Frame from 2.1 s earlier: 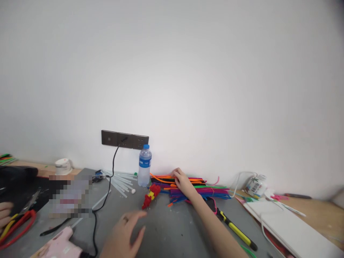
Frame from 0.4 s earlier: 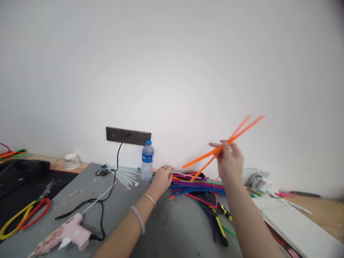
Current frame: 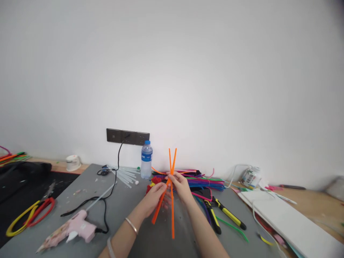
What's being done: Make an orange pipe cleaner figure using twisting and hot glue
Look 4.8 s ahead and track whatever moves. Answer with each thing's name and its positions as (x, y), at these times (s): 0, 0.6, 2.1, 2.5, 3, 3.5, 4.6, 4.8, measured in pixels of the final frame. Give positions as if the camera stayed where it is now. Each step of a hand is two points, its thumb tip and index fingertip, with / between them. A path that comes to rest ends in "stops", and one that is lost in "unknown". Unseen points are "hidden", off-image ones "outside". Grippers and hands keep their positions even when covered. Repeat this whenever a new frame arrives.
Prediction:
orange pipe cleaner: (170, 185) (161, 191) (171, 188) (176, 188) (176, 188) (176, 187) (178, 194) (180, 192)
left hand: (168, 183)/(170, 189) (163, 181)/(163, 187) (169, 192)/(172, 202) (173, 196)/(174, 209) (171, 195)/(176, 209) (171, 196)/(176, 208) (175, 201)/(179, 212) (177, 205)/(178, 219)
right hand: (169, 175)/(167, 174) (164, 179)/(165, 180) (169, 176)/(169, 181) (177, 172)/(175, 180) (183, 169)/(176, 169) (181, 169)/(175, 169) (185, 169)/(183, 173) (187, 169)/(185, 173)

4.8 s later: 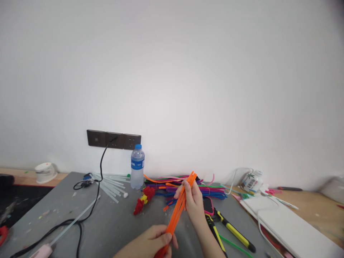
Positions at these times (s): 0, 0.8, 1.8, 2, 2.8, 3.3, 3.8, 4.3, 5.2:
orange pipe cleaner: (177, 211) (158, 217) (159, 200) (160, 203) (162, 223) (163, 208) (157, 211) (157, 196) (164, 195)
left hand: (174, 232)/(175, 248) (158, 207)/(165, 225) (161, 215)/(157, 231) (160, 215)/(156, 232) (169, 240)/(169, 236) (164, 216)/(165, 223) (155, 205)/(159, 220) (152, 202)/(154, 216) (152, 202)/(156, 202)
right hand: (186, 181)/(183, 185) (164, 198)/(153, 192) (160, 200)/(161, 200) (170, 202)/(168, 204) (158, 199)/(169, 214) (164, 190)/(170, 206) (158, 196)/(159, 213) (167, 195)/(163, 198) (170, 190)/(166, 198)

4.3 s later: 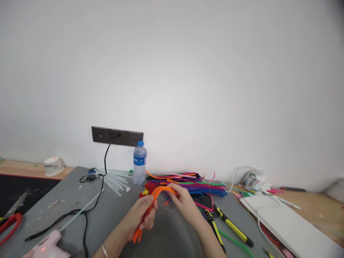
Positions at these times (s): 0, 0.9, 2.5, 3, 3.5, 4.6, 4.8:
orange pipe cleaner: (159, 191) (165, 190) (161, 203) (161, 197) (166, 197) (166, 200) (170, 201)
left hand: (154, 195)/(156, 208) (153, 195)/(157, 196) (170, 216)/(171, 226) (163, 212)/(163, 229) (165, 225)/(170, 238) (165, 233)/(162, 235) (167, 236)/(161, 239)
right hand: (168, 190)/(164, 193) (170, 185)/(167, 193) (168, 189)/(165, 195) (166, 188)/(157, 187) (167, 190)/(164, 195) (171, 188)/(168, 194) (176, 186)/(171, 189)

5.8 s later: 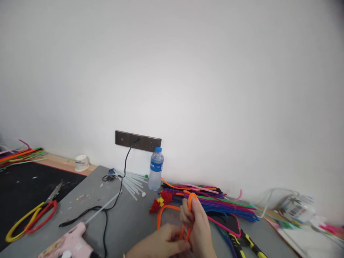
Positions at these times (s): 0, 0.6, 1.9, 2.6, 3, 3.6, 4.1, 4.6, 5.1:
orange pipe cleaner: (190, 212) (188, 207) (192, 213) (195, 222) (189, 210) (185, 211) (160, 185) (165, 189) (170, 192)
yellow and black pliers: (241, 240) (241, 240) (241, 240) (241, 240) (244, 246) outside (234, 218) (193, 207) (188, 209)
left hand: (192, 244)/(190, 249) (186, 224)/(185, 247) (183, 228)/(175, 246) (185, 230)/(176, 250) (186, 224)/(178, 240) (184, 223)/(180, 237) (162, 196)/(165, 190) unknown
right hand: (193, 196)/(191, 215) (190, 200)/(185, 219) (201, 206)/(188, 204) (206, 193)/(201, 208) (240, 251)/(249, 233) outside (240, 240)/(218, 220) (198, 214)/(183, 214) (190, 219)/(176, 218)

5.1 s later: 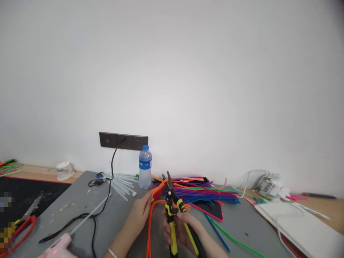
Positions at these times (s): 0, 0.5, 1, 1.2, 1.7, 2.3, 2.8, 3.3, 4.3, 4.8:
orange pipe cleaner: (157, 189) (156, 187) (170, 233) stops
orange pipe cleaner: (153, 206) (153, 206) (153, 206) (156, 206) (155, 204) (149, 197) (146, 209) (142, 225) (175, 220) (177, 212)
yellow and black pliers: (174, 203) (183, 199) (211, 193) (209, 193) (202, 195) (204, 193) (181, 204) (172, 224) (172, 216) (172, 216)
red and yellow pipe cleaner figure: (154, 195) (154, 195) (151, 195) (145, 194) stops
left hand: (153, 198)/(159, 190) (151, 197)/(157, 188) (157, 209)/(165, 202) (149, 209)/(156, 203) (149, 210)/(152, 206) (150, 193)/(154, 189) (151, 193)/(152, 199) (150, 193)/(152, 189) (175, 224)/(181, 236) (176, 223)/(181, 236)
right hand: (176, 211)/(164, 213) (179, 208)/(175, 206) (205, 190)/(203, 187) (201, 192)/(201, 188) (193, 194)/(194, 190) (197, 194)/(196, 188) (179, 213)/(177, 196) (171, 211)/(173, 209) (182, 198)/(183, 213) (183, 198)/(185, 216)

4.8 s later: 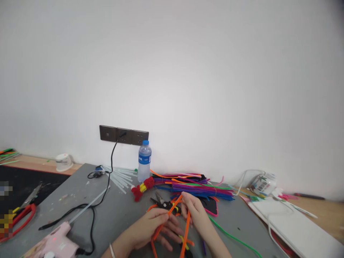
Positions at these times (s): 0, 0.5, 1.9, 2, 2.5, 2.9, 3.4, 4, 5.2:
orange pipe cleaner: (177, 204) (175, 217) (149, 183) (150, 182) (155, 185) (157, 187) (159, 189) (158, 187) (173, 229)
orange pipe cleaner: (150, 208) (150, 208) (150, 208) (150, 208) (150, 208) (150, 208) (150, 208) (150, 208) (145, 182)
yellow and black pliers: (169, 209) (169, 209) (189, 197) (185, 197) (168, 206) (171, 205) (174, 203) (185, 197) (188, 196)
left hand: (173, 216)/(177, 227) (176, 221)/(181, 235) (150, 188)/(151, 194) (151, 190)/(152, 195) (154, 193)/(156, 198) (152, 195)/(158, 197) (151, 198)/(156, 200) (150, 196)/(157, 196) (142, 182)/(144, 181)
right hand: (181, 192)/(182, 209) (175, 197)/(177, 210) (185, 201)/(181, 193) (185, 200)/(176, 195) (169, 205)/(157, 205) (171, 201)/(160, 203) (175, 200)/(168, 205) (181, 199)/(176, 192) (187, 203)/(184, 182)

